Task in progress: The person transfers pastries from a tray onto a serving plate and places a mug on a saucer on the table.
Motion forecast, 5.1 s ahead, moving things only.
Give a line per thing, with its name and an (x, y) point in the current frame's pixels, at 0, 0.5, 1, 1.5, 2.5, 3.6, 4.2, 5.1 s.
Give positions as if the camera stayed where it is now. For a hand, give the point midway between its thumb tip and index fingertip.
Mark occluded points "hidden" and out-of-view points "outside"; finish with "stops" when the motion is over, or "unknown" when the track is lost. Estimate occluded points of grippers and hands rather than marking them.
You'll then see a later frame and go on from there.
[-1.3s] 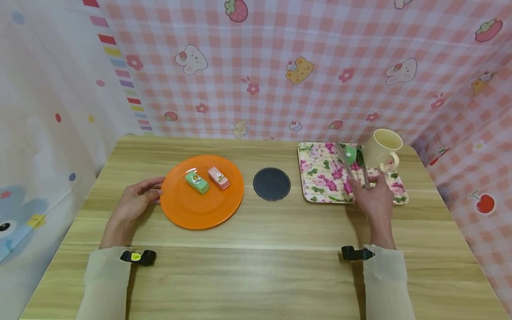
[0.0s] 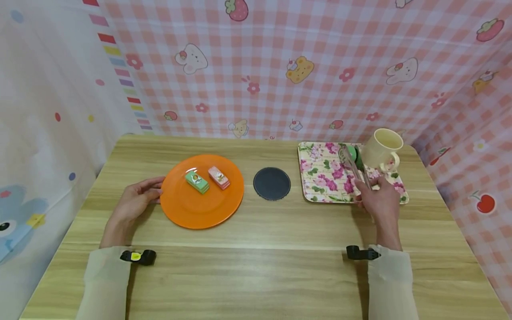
metal tongs: (361, 177) (361, 176) (354, 175) (345, 172) (330, 172) (296, 176) (279, 183) (257, 191)
green roll cake: (351, 154) (350, 152) (342, 150) (333, 149) (314, 147) (276, 153) (256, 160) (229, 169)
right hand: (355, 182) (355, 181) (348, 180) (341, 180) (325, 179) (296, 186) (281, 192) (261, 200)

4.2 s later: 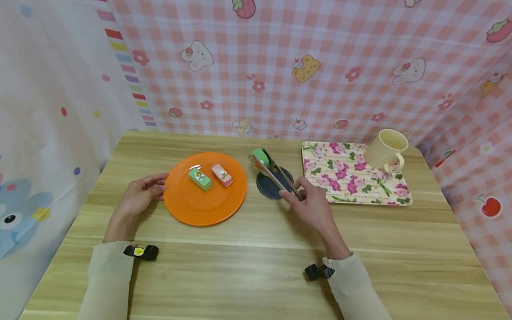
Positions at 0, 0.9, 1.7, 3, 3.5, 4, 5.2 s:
metal tongs: (282, 182) (260, 190) (248, 199) (249, 206) (252, 202) (261, 195) (320, 184)
green roll cake: (260, 158) (233, 167) (218, 182) (222, 193) stops
right hand: (284, 191) (264, 199) (254, 207) (258, 214) (260, 211) (268, 206) (315, 193)

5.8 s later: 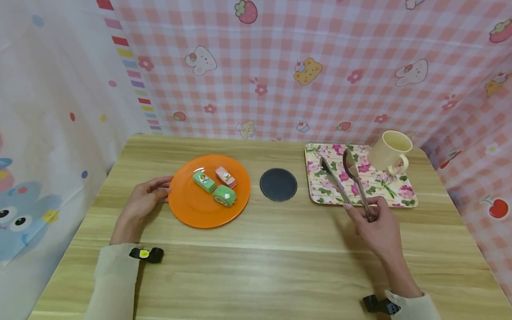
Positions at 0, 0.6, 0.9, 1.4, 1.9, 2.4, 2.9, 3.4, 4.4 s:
metal tongs: (354, 196) (378, 208) (388, 214) (393, 217) (392, 218) (390, 220) stops
right hand: (348, 202) (371, 213) (380, 218) (386, 221) (384, 221) (382, 222) (382, 224) (387, 224) (408, 200)

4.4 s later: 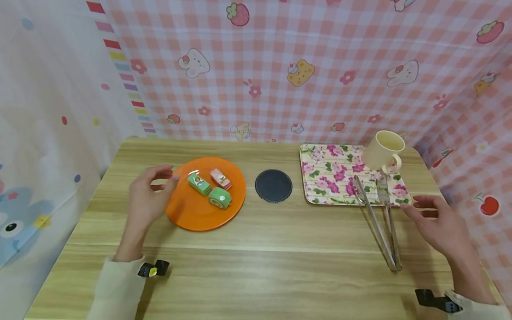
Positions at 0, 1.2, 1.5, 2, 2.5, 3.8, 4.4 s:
left hand: (178, 171) (260, 182) (270, 183) (271, 183) (268, 185) stops
right hand: (401, 199) (396, 164) (395, 164) (396, 161) (384, 159) (383, 159) unknown

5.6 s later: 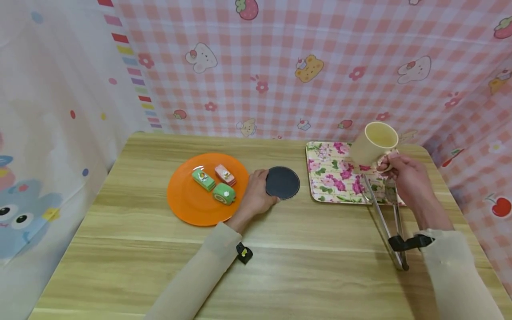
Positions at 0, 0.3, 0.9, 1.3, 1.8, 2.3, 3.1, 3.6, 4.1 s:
cream mug: (374, 144) (364, 146) (341, 153) (326, 159) (309, 163) (293, 166) (284, 171) stops
right hand: (379, 157) (370, 158) (349, 166) (336, 172) (319, 175) (303, 177) (292, 182) (293, 183) (311, 178)

